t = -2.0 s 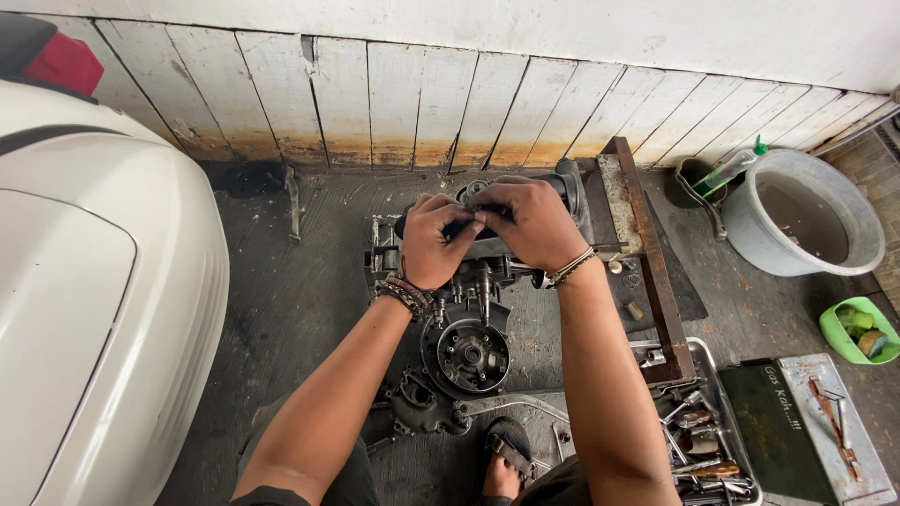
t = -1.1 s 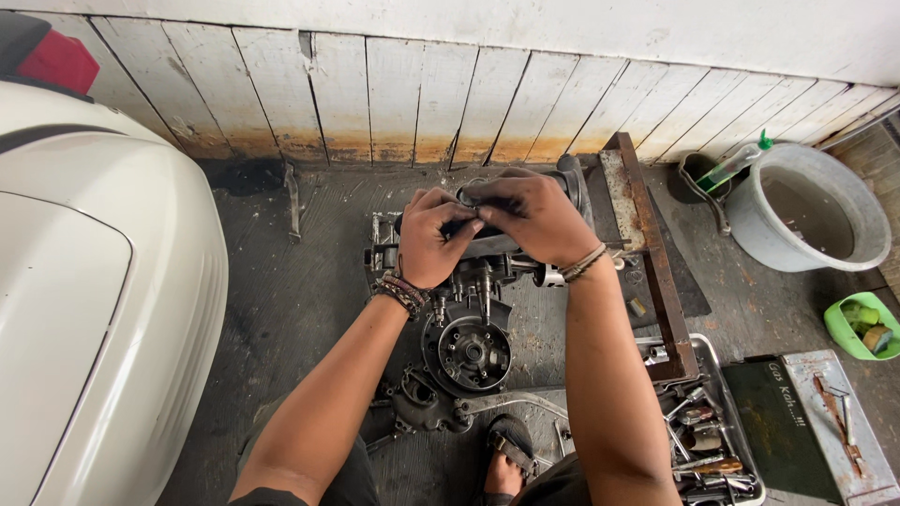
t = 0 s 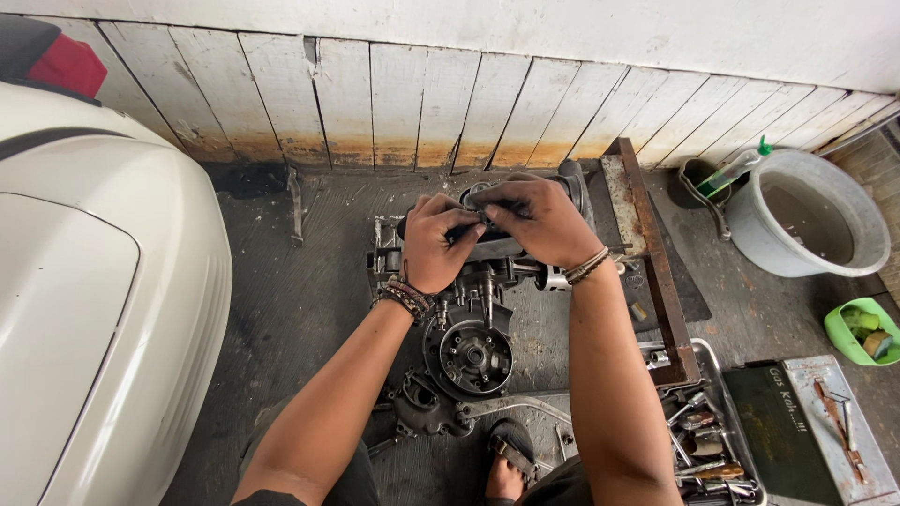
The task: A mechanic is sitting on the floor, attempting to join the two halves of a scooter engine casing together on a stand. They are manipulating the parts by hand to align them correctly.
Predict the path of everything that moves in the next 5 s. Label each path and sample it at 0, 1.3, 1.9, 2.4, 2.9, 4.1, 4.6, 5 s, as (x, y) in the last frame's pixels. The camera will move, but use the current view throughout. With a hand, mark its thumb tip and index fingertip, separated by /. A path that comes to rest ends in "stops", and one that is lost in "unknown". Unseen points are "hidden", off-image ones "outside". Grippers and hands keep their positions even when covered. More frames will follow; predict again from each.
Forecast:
right hand: (487, 211)/(476, 206) (480, 222)/(474, 212) (468, 209)/(485, 215) (483, 225)/(477, 214) (470, 218)/(486, 214) (469, 223)/(492, 219) (480, 224)/(475, 214) (479, 221)/(489, 218)

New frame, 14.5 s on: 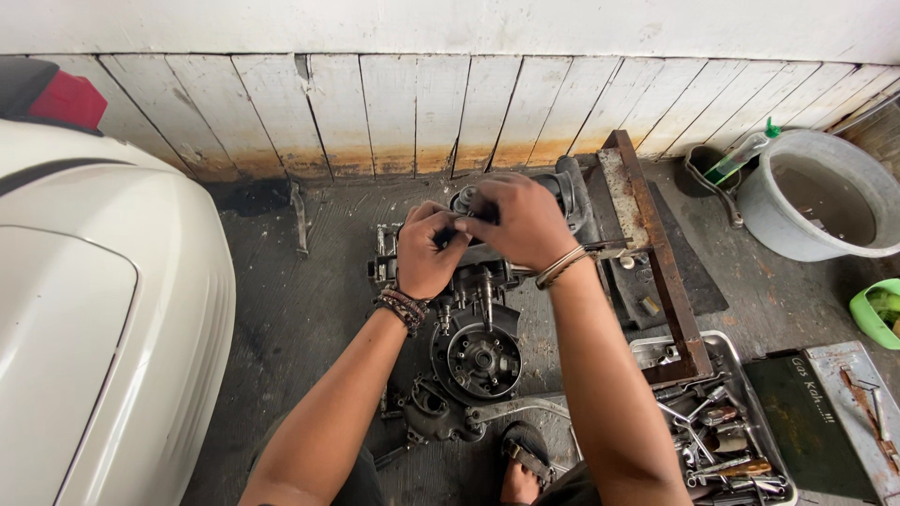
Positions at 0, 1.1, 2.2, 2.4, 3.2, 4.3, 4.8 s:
right hand: (462, 231)/(481, 221) (459, 230)/(480, 220) (456, 230)/(477, 219) (462, 231)/(471, 213) (461, 226)/(485, 222) (463, 223)/(484, 220) (481, 217)/(474, 210)

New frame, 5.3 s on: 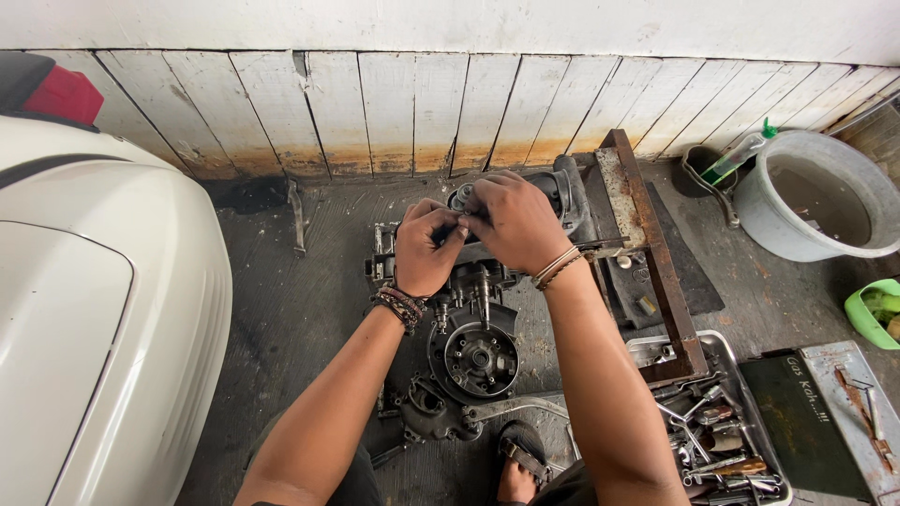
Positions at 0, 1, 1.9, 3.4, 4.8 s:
left hand: (464, 230)/(466, 233) (465, 232)/(467, 230) (466, 227)/(468, 230) (465, 332)/(477, 342) (452, 345)/(423, 337)
right hand: (464, 225)/(475, 220) (468, 227)/(472, 222) (507, 178)/(519, 181) (498, 379)/(512, 390) (489, 378)/(498, 406)

